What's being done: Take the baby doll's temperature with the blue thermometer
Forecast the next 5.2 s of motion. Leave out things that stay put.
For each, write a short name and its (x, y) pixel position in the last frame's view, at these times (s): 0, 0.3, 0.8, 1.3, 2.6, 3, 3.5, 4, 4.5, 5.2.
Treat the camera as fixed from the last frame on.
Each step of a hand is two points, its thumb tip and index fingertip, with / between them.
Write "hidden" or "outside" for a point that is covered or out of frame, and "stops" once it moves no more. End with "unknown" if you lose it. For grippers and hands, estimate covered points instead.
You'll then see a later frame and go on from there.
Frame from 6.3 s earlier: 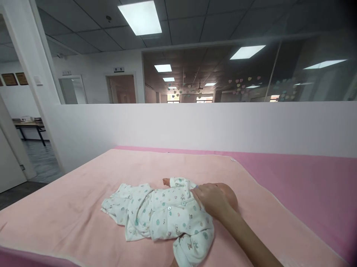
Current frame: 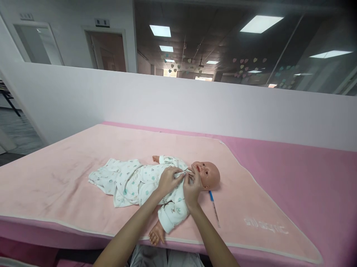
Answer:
blue-tipped thermometer: (215, 208) (215, 208) (215, 208) (215, 208) (215, 208) (215, 208) (215, 208) (215, 208) (215, 208) (240, 201)
left hand: (184, 174)/(185, 174) (183, 174)/(185, 173) (170, 179)/(174, 175) (170, 180)/(172, 179) (169, 180)/(170, 181) (156, 184)/(159, 182) (154, 182)/(158, 180) (157, 183)/(160, 179) (158, 171)/(162, 162) (181, 169)/(180, 170)
right hand: (189, 174)/(192, 165) (188, 175)/(190, 168) (175, 179)/(172, 176) (176, 179)/(173, 179) (174, 179)/(173, 180) (176, 180)/(174, 180) (176, 179)/(174, 179) (176, 178)/(174, 179) (216, 204)/(217, 197) (257, 215)/(254, 213)

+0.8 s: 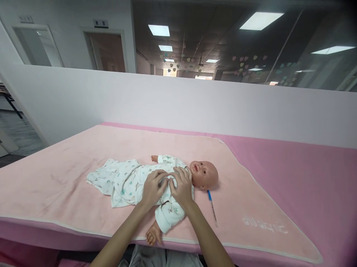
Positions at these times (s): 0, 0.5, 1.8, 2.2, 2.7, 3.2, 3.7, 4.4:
blue-tipped thermometer: (213, 208) (213, 208) (213, 208) (213, 208) (213, 208) (213, 208) (213, 208) (237, 200)
left hand: (167, 178)/(171, 174) (166, 179)/(169, 179) (166, 180)/(168, 180) (153, 183)/(156, 182) (151, 182)/(155, 180) (155, 183)/(158, 179) (155, 170)/(159, 162) (178, 169)/(177, 170)
right hand: (172, 178)/(169, 175) (173, 178)/(170, 179) (171, 178)/(170, 179) (173, 179)/(171, 179) (173, 178)/(171, 179) (173, 177)/(172, 179) (212, 203)/(215, 196) (254, 214)/(252, 212)

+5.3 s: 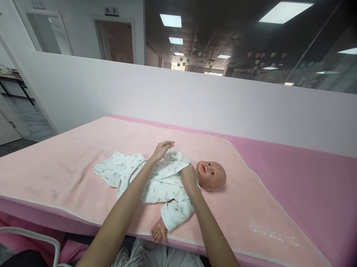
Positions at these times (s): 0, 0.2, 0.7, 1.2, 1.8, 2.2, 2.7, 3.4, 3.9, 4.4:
left hand: (171, 146)/(175, 144) (174, 159)/(179, 151) (178, 162)/(173, 162) (178, 168)/(175, 157) (178, 167)/(175, 156) (178, 167)/(176, 156) (178, 167)/(176, 156) (178, 167)/(175, 156) (178, 167)/(175, 156) (175, 160)/(173, 153)
right hand: (185, 168)/(181, 166) (186, 168)/(182, 167) (191, 173)/(186, 170) (216, 158)/(211, 164) (215, 165)/(211, 165) (216, 164)/(211, 165) (217, 163)/(212, 161) (217, 164)/(211, 164) stops

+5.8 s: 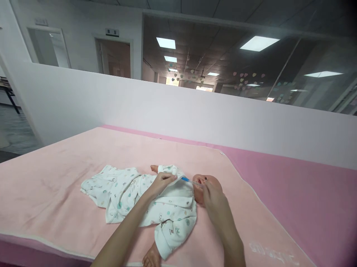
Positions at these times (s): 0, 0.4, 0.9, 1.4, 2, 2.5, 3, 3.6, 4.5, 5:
blue-tipped thermometer: (195, 184) (186, 187) (202, 197) (221, 229) (222, 233) stops
left hand: (178, 177)/(179, 184) (169, 178)/(173, 179) (165, 171)/(169, 172) (194, 203)/(194, 187) (182, 193)/(188, 181) (183, 188)/(188, 182) (182, 187)/(189, 185) (182, 190)/(188, 185) (183, 188)/(188, 181) (182, 187)/(187, 189)
right hand: (202, 186)/(198, 189) (202, 192)/(197, 201) (218, 208)/(214, 216) (226, 239)/(227, 246) (188, 191)/(181, 186) (188, 190)/(184, 188) (187, 192)/(184, 188) (187, 192)/(186, 185) (189, 193)/(187, 194) (188, 193)/(183, 189)

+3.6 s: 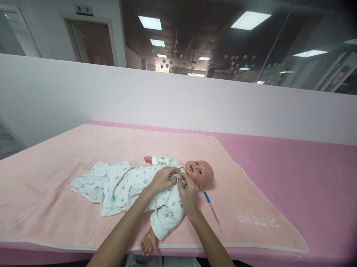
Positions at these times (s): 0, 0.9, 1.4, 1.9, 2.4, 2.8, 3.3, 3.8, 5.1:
left hand: (175, 178)/(181, 172) (175, 175)/(181, 168) (174, 174)/(179, 176) (158, 167)/(161, 170) (164, 182)/(166, 179) (163, 183)/(167, 181) (163, 181)/(164, 182) (164, 180)/(160, 183) (150, 186)/(154, 180)
right hand: (180, 178)/(178, 173) (182, 179)/(180, 181) (181, 179)/(176, 176) (183, 183)/(176, 181) (169, 179)/(166, 179) (170, 182)/(169, 182) (169, 180)/(167, 181) (169, 179)/(166, 180) (156, 185)/(151, 182)

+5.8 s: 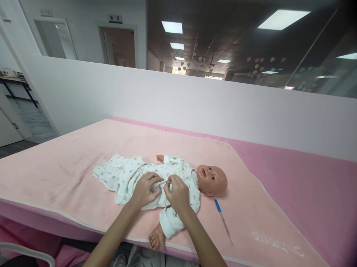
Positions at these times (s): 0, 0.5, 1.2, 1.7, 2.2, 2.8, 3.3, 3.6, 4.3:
blue-tipped thermometer: (224, 221) (224, 221) (224, 221) (224, 221) (224, 221) (224, 221) (220, 212) (196, 193) hidden
left hand: (158, 185)/(165, 181) (159, 184)/(163, 181) (156, 184)/(161, 184) (157, 183)/(162, 183) (158, 183)/(163, 184) (160, 184)/(162, 184) (169, 182)/(174, 178) (180, 186)/(184, 183) (181, 166)/(181, 166)
right hand: (171, 182)/(168, 183) (167, 182)/(165, 182) (168, 182)/(166, 183) (168, 181)/(166, 182) (169, 181)/(167, 181) (217, 229)/(220, 218) (231, 224)/(228, 222) (211, 197)/(206, 194) (210, 153)/(202, 154)

